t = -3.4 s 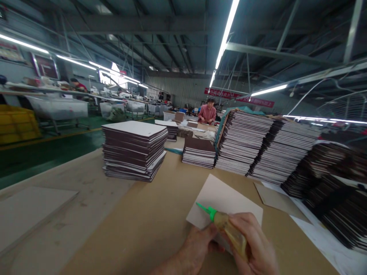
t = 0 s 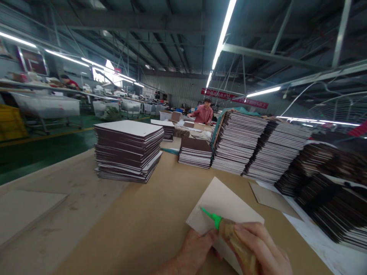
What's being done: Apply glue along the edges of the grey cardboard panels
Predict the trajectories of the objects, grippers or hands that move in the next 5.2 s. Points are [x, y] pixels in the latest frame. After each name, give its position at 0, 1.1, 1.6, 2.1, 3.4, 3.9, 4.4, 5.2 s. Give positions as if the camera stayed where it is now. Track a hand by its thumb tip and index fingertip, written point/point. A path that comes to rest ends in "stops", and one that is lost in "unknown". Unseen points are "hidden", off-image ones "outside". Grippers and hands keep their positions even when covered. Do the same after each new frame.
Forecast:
glue bottle with green nozzle: hidden [257, 216] [264, 213] [271, 217] [309, 248] [313, 251] [323, 263] [324, 263]
grey cardboard panel: [225, 216] hidden hidden [226, 224] [229, 221] stops

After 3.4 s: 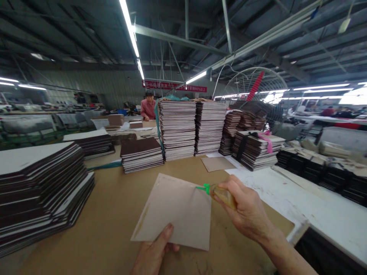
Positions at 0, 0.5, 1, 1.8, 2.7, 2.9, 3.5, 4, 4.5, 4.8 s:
glue bottle with green nozzle: [222, 196] [226, 197] [233, 200] [233, 200] [242, 203] [244, 209] [249, 216] [244, 247] [242, 236] [243, 246]
left hand: [173, 224]/[175, 226] [173, 225]/[173, 223] [171, 225]/[173, 231] [172, 225]/[173, 228] [170, 224]/[171, 223] [170, 224]/[171, 224] [168, 221]/[167, 218] stops
right hand: [218, 196]/[216, 193] [222, 198]/[220, 193] [228, 200]/[227, 195] [228, 200]/[227, 194] [237, 203]/[237, 198] [237, 209]/[237, 203] [244, 217]/[244, 210] [240, 246]/[236, 237] [242, 245]/[236, 233] [240, 250]/[234, 238]

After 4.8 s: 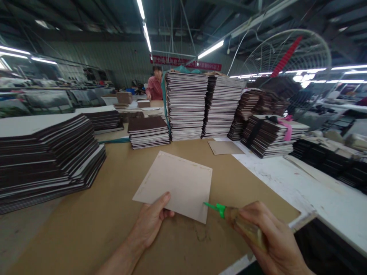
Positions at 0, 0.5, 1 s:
glue bottle with green nozzle: [245, 226] [244, 237] [244, 239]
right hand: [241, 229]/[237, 218] [241, 239]/[235, 229] [242, 239]/[236, 228]

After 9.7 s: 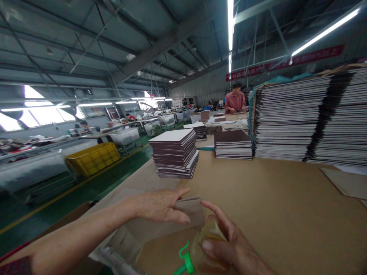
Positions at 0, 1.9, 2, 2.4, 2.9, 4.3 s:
glue bottle with green nozzle: [208, 246] hidden [261, 236] [271, 231] outside [248, 215]
thin stack of grey cardboard panels: [165, 218] [115, 215] stops
grey cardboard panel: hidden hidden [212, 203] [217, 196] [231, 168] [251, 186]
left hand: [188, 223]/[191, 188] [144, 182]/[149, 176] [145, 188]/[161, 181] [206, 205]/[210, 201] [235, 183]/[233, 181] [245, 199]/[251, 205]

